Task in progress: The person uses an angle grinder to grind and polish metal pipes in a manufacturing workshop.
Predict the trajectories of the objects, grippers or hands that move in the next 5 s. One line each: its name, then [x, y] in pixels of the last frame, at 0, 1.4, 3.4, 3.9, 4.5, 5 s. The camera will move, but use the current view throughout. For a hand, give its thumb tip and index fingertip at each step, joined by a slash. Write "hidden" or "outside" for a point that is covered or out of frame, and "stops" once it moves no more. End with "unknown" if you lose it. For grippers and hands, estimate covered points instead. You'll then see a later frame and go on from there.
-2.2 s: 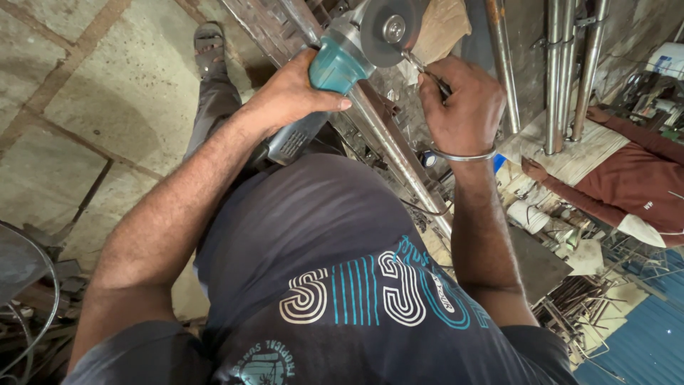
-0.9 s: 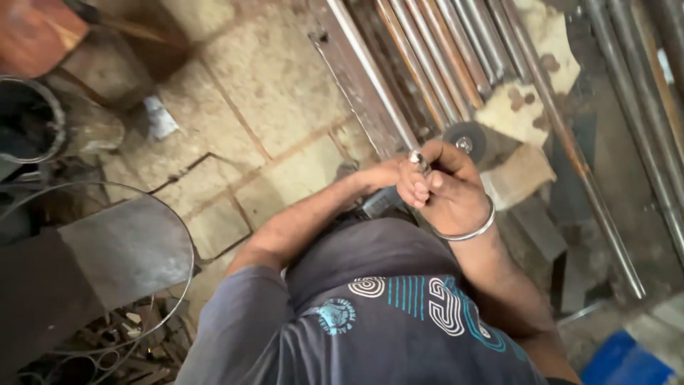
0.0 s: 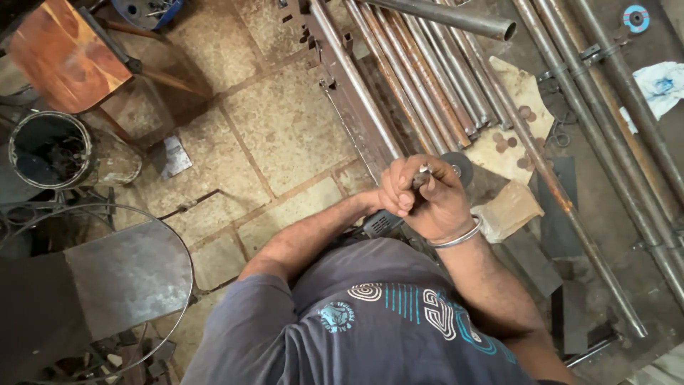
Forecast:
teal angle grinder: [406, 207] [420, 187] [460, 181] [551, 202] [559, 232] [592, 274]
steel drill bit: [421, 178] [530, 200] hidden hidden hidden hidden
left hand: [415, 196]/[410, 193] [423, 203]/[424, 188] [460, 189]/[453, 196] [555, 202]/[548, 218] [553, 225]/[545, 236] [589, 266]/[573, 247]
right hand: [434, 185]/[407, 188] [535, 212]/[523, 205] unknown

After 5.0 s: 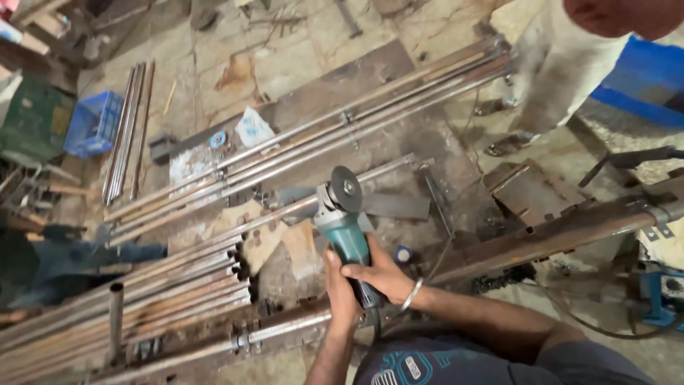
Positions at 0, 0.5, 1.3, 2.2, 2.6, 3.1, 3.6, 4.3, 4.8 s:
teal angle grinder: [347, 237] [379, 115] [493, 136] [549, 168] [528, 118] [414, 98] [411, 101] [327, 189] [327, 189]
left hand: [329, 253]/[335, 237] [423, 309]/[418, 298] [263, 240]/[252, 235] unknown
right hand: [344, 270]/[350, 235] [367, 168]/[378, 104] [465, 176]/[489, 134] [557, 178]/[611, 151] [548, 136]/[566, 103] [444, 115]/[439, 90] [442, 115]/[435, 83] [394, 208]/[397, 182] [350, 287]/[341, 259]

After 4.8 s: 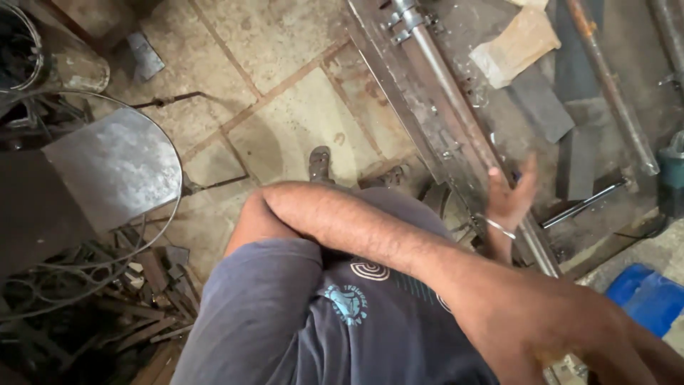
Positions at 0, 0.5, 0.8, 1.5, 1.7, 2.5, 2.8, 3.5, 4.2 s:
long steel pipe: outside outside outside outside outside outside outside outside [451, 3]
left hand: outside [515, 303]/[562, 284] [499, 145]/[489, 146] [515, 153]/[506, 131] [518, 155]/[512, 126] [500, 163]/[497, 128] [502, 132]/[499, 100] outside [412, 31]/[400, 10]
right hand: [496, 170]/[537, 155] [474, 186]/[508, 168] [482, 164]/[510, 143] [504, 100]/[501, 85] [498, 131]/[493, 121] [539, 132]/[551, 115] [556, 140]/[573, 126] [585, 140]/[604, 126] [602, 96]/[621, 93]

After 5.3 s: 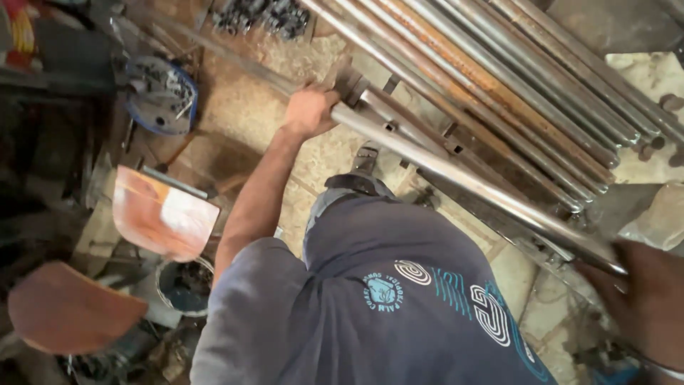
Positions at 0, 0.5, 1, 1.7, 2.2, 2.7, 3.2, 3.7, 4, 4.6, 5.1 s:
long steel pipe: [369, 128] [379, 120] [429, 74] [416, 63] [439, 103] hidden hidden hidden hidden hidden hidden
bundle of steel pipes: [476, 75] [476, 75] [476, 75] [476, 75] [476, 75] [436, 100] [430, 84] [414, 85] [427, 79] [435, 87] [429, 85]
left hand: [335, 113]/[334, 103] [355, 119]/[353, 102] [392, 56]/[398, 42] [375, 33]/outside unknown

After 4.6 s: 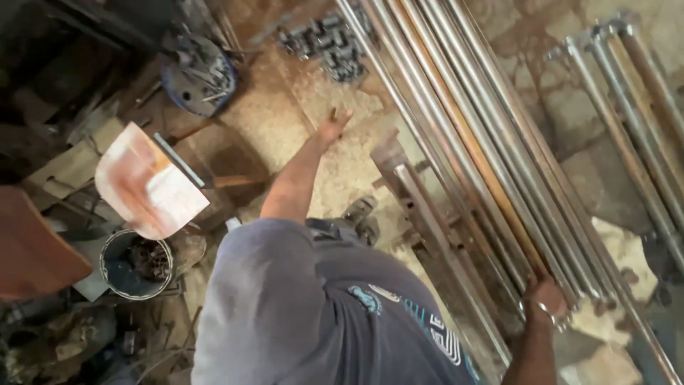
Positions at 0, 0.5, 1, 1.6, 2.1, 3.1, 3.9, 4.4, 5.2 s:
bundle of steel pipes: [460, 123] [454, 120] [436, 95] [392, 52] [394, 49] [397, 50] [445, 131] stops
left hand: [353, 112]/[333, 103] [325, 80]/[325, 84] [322, 58]/[332, 68] [335, 54]/[353, 65] [344, 56]/[361, 61] [349, 54]/[358, 59] [302, 101]/[301, 104] [283, 114]/[283, 124] [310, 9]/[301, 14]
right hand: [529, 275]/[541, 272] [531, 271]/[556, 276] [488, 214]/[512, 207] [444, 65]/[460, 61] [441, 78]/[442, 89] [431, 81]/[441, 96] outside [378, 3]/[379, 12] [423, 178]/[420, 179]

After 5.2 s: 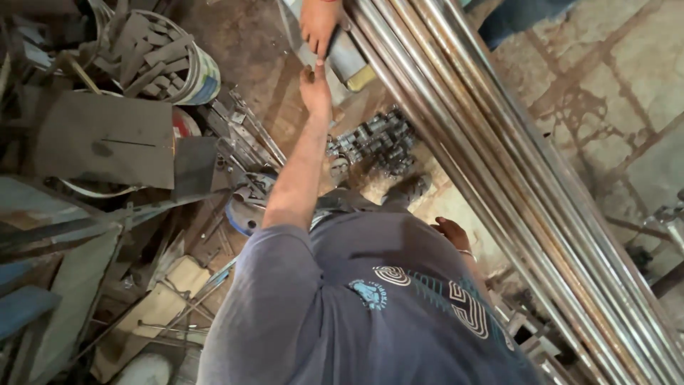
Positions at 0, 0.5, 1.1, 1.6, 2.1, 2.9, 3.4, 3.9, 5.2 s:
left hand: [320, 61]/[309, 65] [318, 83]/[305, 82] [300, 192]/[291, 185] [322, 153]/[317, 148] [346, 201]/[351, 193] [509, 295]/[512, 293] [551, 364]/[555, 360] [590, 383]/[594, 378] [418, 310]/[407, 303]
right hand: [443, 219]/[438, 218] [442, 218]/[441, 216] [432, 287]/[435, 286] [389, 249]/[393, 245] [391, 273]/[395, 277] [356, 312]/[349, 313] outside/[518, 384] outside outside

